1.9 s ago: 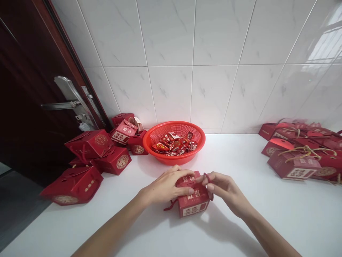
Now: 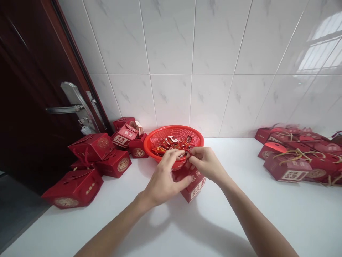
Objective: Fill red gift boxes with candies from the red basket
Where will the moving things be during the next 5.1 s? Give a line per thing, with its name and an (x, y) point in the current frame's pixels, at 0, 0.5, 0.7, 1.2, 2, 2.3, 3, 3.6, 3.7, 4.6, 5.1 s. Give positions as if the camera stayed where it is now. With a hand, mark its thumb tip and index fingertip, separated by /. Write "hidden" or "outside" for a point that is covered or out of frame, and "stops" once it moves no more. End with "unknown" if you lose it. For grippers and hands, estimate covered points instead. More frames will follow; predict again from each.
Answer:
red gift box with cord handles: (191, 183) (196, 183) (196, 185) (195, 183) (208, 182) (207, 195) (204, 198) (199, 185) (198, 185) (193, 187) (188, 186)
left hand: (191, 175)/(186, 153) (196, 187)/(192, 169) (195, 192)/(193, 175) (201, 187)/(192, 175) (199, 172)/(196, 157) (196, 180)/(202, 171) (200, 182)/(203, 177) (198, 178)/(194, 166) (194, 173)/(195, 177) (192, 162)/(192, 161) (191, 161)/(187, 160)
right hand: (192, 161)/(188, 163) (195, 159)/(197, 161) (193, 164)/(197, 165) (199, 163)/(197, 165) (205, 163)/(206, 162) (197, 168)/(200, 169) (204, 170)/(200, 169) (199, 165)/(197, 159) (196, 168)/(195, 161) (192, 161)/(189, 155) (192, 160)/(190, 154)

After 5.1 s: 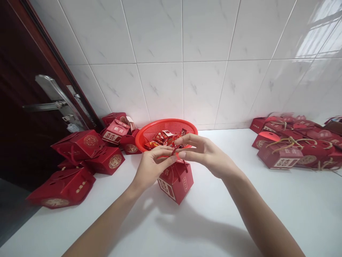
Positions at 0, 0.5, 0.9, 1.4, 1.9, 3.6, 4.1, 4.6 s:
red gift box with cord handles: (176, 181) (180, 176) (180, 183) (180, 182) (184, 175) hidden hidden hidden
left hand: (180, 156)/(177, 154) (177, 157)/(178, 150) (177, 165)/(183, 147) (175, 160)/(177, 148) (186, 172)/(182, 165) (143, 160)/(148, 160) (59, 136)/(42, 134) unknown
right hand: (178, 154)/(177, 148) (177, 157)/(175, 149) (180, 162)/(174, 155) (181, 157)/(178, 147) (182, 153)/(181, 146) unknown

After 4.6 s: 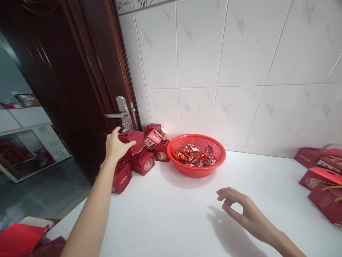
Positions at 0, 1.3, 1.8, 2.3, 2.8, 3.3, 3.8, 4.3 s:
red gift box with white interior: hidden (207, 197) (208, 212) (216, 214) (197, 200) (199, 204) (197, 202) (196, 203)
right hand: (224, 202)/(219, 204) (207, 178)/(205, 180) (208, 195)/(204, 182) (208, 194)/(213, 198) (210, 189)/(219, 202) (203, 202)/(220, 209) (208, 211)/(210, 221) (204, 210)/(205, 217)

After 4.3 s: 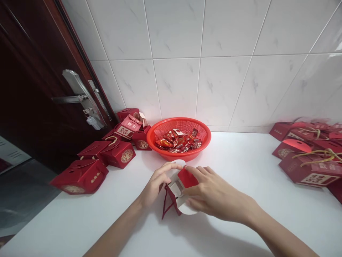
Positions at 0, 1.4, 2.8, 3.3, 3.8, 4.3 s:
red gift box with white interior: (181, 190) (192, 184) (190, 181) stops
left hand: (169, 180)/(182, 170) (185, 184)/(186, 174) (179, 181)/(175, 159) (175, 139)/(176, 138) (181, 157)/(190, 143) (183, 140)/(186, 135)
right hand: (188, 199)/(190, 205) (210, 198)/(204, 174) (211, 143)/(211, 156) (203, 160)/(204, 164) (202, 160)/(202, 165) (201, 161)/(202, 166)

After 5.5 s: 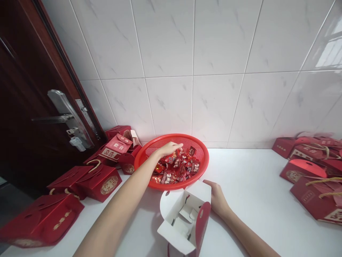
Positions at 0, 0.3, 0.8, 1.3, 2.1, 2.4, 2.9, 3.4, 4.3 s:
dark red wrapped candy: hidden hidden (181, 158) (182, 143) (195, 136) stops
red wrapped candy: hidden hidden hidden hidden hidden hidden (189, 163) (177, 139) (182, 137)
left hand: (183, 147)/(182, 152) (175, 152)/(179, 148) (179, 170)/(183, 162) (190, 145)/(186, 149) (195, 173)/(192, 168) (191, 177)/(191, 171) (187, 168)/(189, 167) (183, 145)/(182, 141) (188, 140)/(186, 139)
right hand: (200, 190)/(201, 196) (199, 190)/(201, 196) (199, 189)/(200, 196) (205, 150)/(205, 154) (192, 136)/(194, 139) (191, 136)/(194, 139) (193, 137)/(195, 138) (193, 137)/(195, 139) (189, 139)/(194, 139)

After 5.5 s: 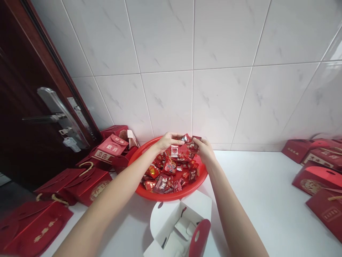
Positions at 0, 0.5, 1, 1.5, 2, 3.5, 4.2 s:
dark red wrapped candy: (196, 141) (196, 140) (197, 141) (197, 142) (198, 141) (188, 145) hidden
red wrapped candy: (185, 138) (187, 139) (188, 142) (189, 142) (189, 141) (184, 146) (179, 146)
left hand: (185, 144)/(187, 137) (188, 145)/(189, 139) (189, 142)/(186, 142) (189, 143)/(187, 143) (190, 144)/(186, 146) (191, 149)/(191, 150) (178, 145)/(178, 144)

